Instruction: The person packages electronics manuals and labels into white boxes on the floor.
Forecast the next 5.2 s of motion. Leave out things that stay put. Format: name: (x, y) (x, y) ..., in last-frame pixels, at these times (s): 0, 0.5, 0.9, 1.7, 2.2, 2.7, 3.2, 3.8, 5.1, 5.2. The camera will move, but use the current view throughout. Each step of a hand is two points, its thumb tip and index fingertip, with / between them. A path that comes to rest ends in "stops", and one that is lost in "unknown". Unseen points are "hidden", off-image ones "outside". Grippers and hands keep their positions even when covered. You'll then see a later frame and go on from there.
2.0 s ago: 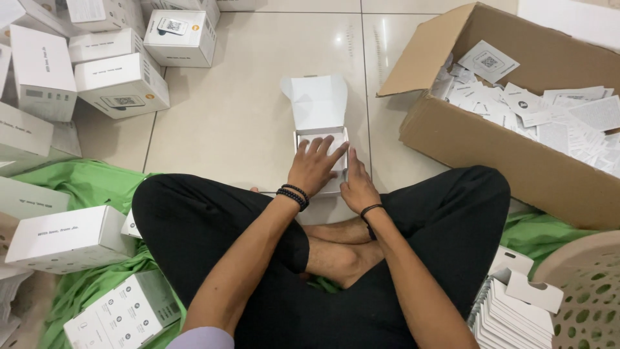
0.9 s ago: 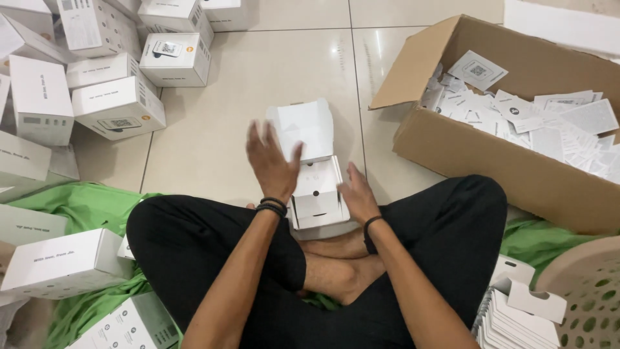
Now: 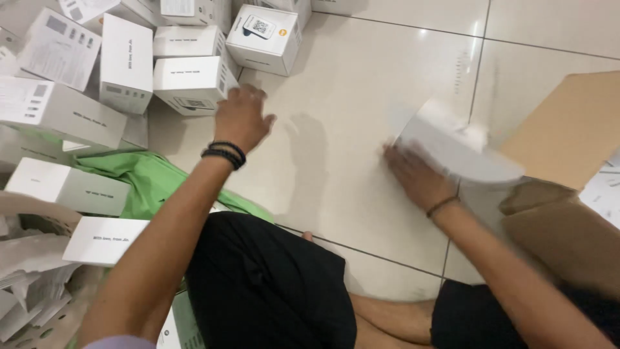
white Jio product box: (194, 84) (205, 92) (364, 192) (389, 198) (426, 207) (444, 224) (444, 201) (444, 201) (401, 200) (398, 199)
Jio manual: hidden hidden hidden hidden hidden hidden outside (537, 113) (388, 206) (388, 206)
left hand: (273, 119)/(262, 99) (232, 116)/(216, 65) (355, 154)/(341, 144) (356, 192)/(332, 182) (395, 270)/(447, 229) (440, 177)/(458, 165) (497, 91)/(542, 49) (557, 108)/(535, 105) (373, 194)/(372, 172) (373, 193)/(370, 172)
right hand: (406, 174)/(387, 152) (365, 193)/(357, 177) (398, 207)/(402, 172) (423, 220)/(426, 203) (464, 214)/(449, 205) (479, 207)/(474, 199) outside outside outside outside/(612, 158)

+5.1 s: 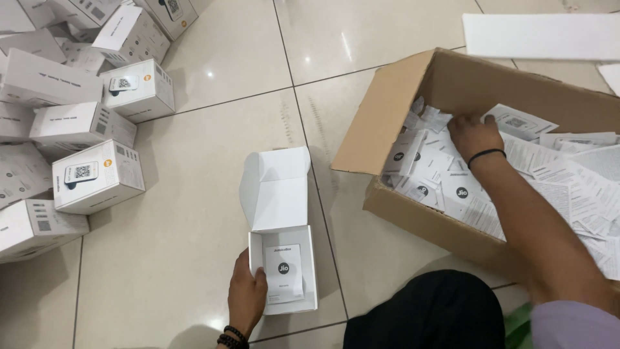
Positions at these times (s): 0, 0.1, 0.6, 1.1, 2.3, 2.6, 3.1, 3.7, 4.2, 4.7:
white Jio product box: (283, 262) (281, 261) (282, 257) (279, 256) (261, 280) (261, 280) (261, 280) (267, 274) (286, 284) outside
Jio manual: (399, 156) (399, 156) (390, 194) (268, 290) (263, 289) (263, 289) (263, 289) (263, 289) hidden hidden
folded white cardboard tray with slot: hidden hidden hidden hidden hidden hidden outside (251, 312) (285, 290) outside
left hand: (258, 269)/(250, 246) (258, 267)/(250, 246) (258, 265)/(251, 245) (260, 267)/(251, 243) (234, 288)/(200, 263) outside outside (282, 325)/(280, 314) (319, 335)/(320, 337) outside/(202, 346)
right hand: (461, 133)/(458, 123) (451, 143)/(434, 133) (387, 181)/(396, 153) (292, 247)/(299, 222) (274, 295)/(271, 279) outside outside (275, 348)/(265, 338) (297, 312)/(285, 301) outside

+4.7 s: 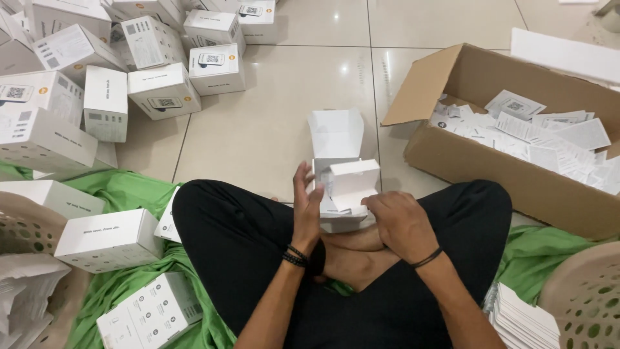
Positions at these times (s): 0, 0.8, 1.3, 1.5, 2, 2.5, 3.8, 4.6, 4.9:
folded white cardboard tray with slot: (351, 186) (339, 166) (329, 185) (329, 185) (329, 185) (329, 185) hidden hidden hidden
stack of white cardboard inserts: hidden hidden outside (9, 281) outside (123, 264) (148, 284) stops
white cardboard insert with round hole: hidden hidden hidden hidden hidden hidden (354, 162) (347, 171) (340, 172)
left hand: (320, 183)/(306, 163) (315, 170)/(317, 156) (18, 304)/(5, 302) (28, 300)/(6, 300) outside (137, 280)/(137, 275) (336, 179)/(327, 134) (326, 183)/(324, 139) (318, 186)/(318, 144)
right hand: (378, 211)/(367, 202) (341, 179)/(334, 171) (161, 307)/(152, 297) (172, 297)/(168, 290) (175, 294)/(171, 286) (137, 295)/(151, 210) (370, 163)/(367, 156) (355, 177)/(372, 155) (346, 189)/(366, 160)

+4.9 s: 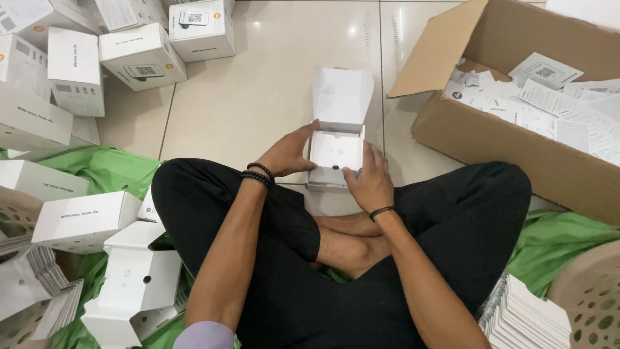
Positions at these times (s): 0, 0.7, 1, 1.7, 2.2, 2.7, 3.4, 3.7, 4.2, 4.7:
white Jio product box: (336, 155) (335, 151) (341, 137) (328, 50) hidden hidden outside hidden hidden hidden
white Jio product box: (141, 56) (141, 56) (141, 56) (141, 56) (144, 58) (243, 112) (315, 150) (346, 157) (358, 139) (358, 139)
bunch of Jio leaflets: hidden hidden hidden hidden hidden hidden hidden hidden (456, 105) (488, 59)
left hand: (315, 167)/(316, 120) (298, 84)/(309, 98) (290, 91)/(314, 93) (260, 102)/(244, 86) (156, 90)/(134, 38) (238, 98)/(218, 96) (294, 133)/(292, 130) (314, 138)/(314, 139) (323, 157)/(310, 135) (338, 147)/(326, 123)
right hand: (346, 169)/(368, 139) (381, 84)/(360, 95) (409, 94)/(371, 95) (344, 137)/(337, 101) (294, 176)/(293, 145) (290, 165)/(300, 141) (337, 177)/(338, 173) (379, 31)/(367, 20) (459, 115)/(476, 89) (490, 70)/(508, 58)

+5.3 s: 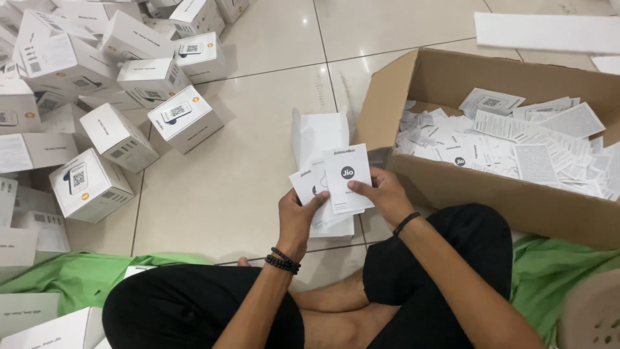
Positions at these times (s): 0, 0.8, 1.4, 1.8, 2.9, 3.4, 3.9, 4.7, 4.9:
bunch of Jio leaflets: (315, 189) (332, 215) (332, 215) (332, 215) (332, 215) (332, 215) hidden hidden hidden
Jio manual: (348, 177) (365, 128) hidden hidden hidden hidden hidden hidden hidden
folded white cardboard tray with slot: hidden hidden hidden hidden (555, 332) (391, 231) (317, 191) (326, 188) (304, 199)
left hand: (325, 192)/(322, 186) (361, 127)/(359, 128) (423, 142)/(419, 143) (380, 142)/(382, 137) (363, 288)/(363, 267) (297, 235)/(288, 216) (268, 276)/(263, 256) outside outside
right hand: (352, 185)/(349, 179) (366, 182)/(363, 177) (341, 194)/(341, 188) (355, 187)/(358, 182) outside/(570, 332) (401, 287)/(405, 269) (319, 206)/(311, 204) (323, 208)/(326, 202) (284, 226)/(288, 212)

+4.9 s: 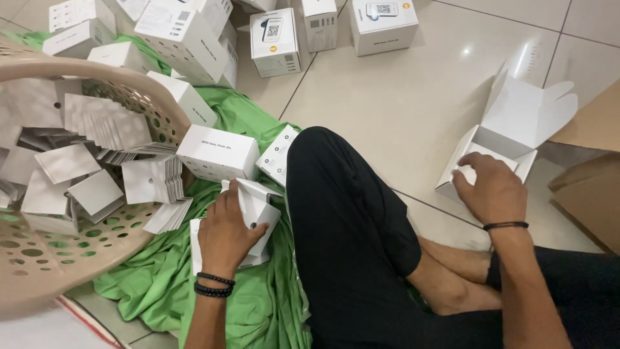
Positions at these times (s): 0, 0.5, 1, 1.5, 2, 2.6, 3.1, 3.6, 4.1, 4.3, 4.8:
white Jio product box: (487, 163) (487, 163) (487, 163) (487, 163) (481, 173) (502, 171) (516, 187) (510, 170) hidden hidden hidden
white Jio product box: (384, 25) (384, 25) (384, 25) (384, 25) (384, 25) (384, 25) (384, 25) (384, 25) (388, 12) (398, 18) (451, 136)
folded white cardboard tray with slot: (489, 160) (527, 173) hidden hidden hidden hidden hidden hidden hidden hidden hidden
white cardboard insert with round hole: (248, 211) (429, 207) (519, 165) (488, 172) (476, 174) (476, 174) hidden hidden hidden hidden hidden
left hand: (265, 228)/(232, 181) (412, 240)/(432, 164) (497, 174)/(500, 113) (459, 181)/(482, 136) (468, 164)/(470, 107) (470, 103)/(482, 111) (487, 146)/(492, 138) (451, 165)/(450, 135) (395, 55)/(386, 19) (407, 69)/(400, 23) (441, 116)/(426, 112)
right hand: (456, 172)/(463, 163) (416, 248)/(452, 157) (541, 171)/(565, 152) (501, 180)/(525, 162) (487, 197)/(522, 168) (611, 146)/(539, 132) (583, 173)/(540, 154) (466, 213)/(465, 202) (426, 157)/(448, 130) (431, 157)/(457, 133) (474, 156)/(488, 148)

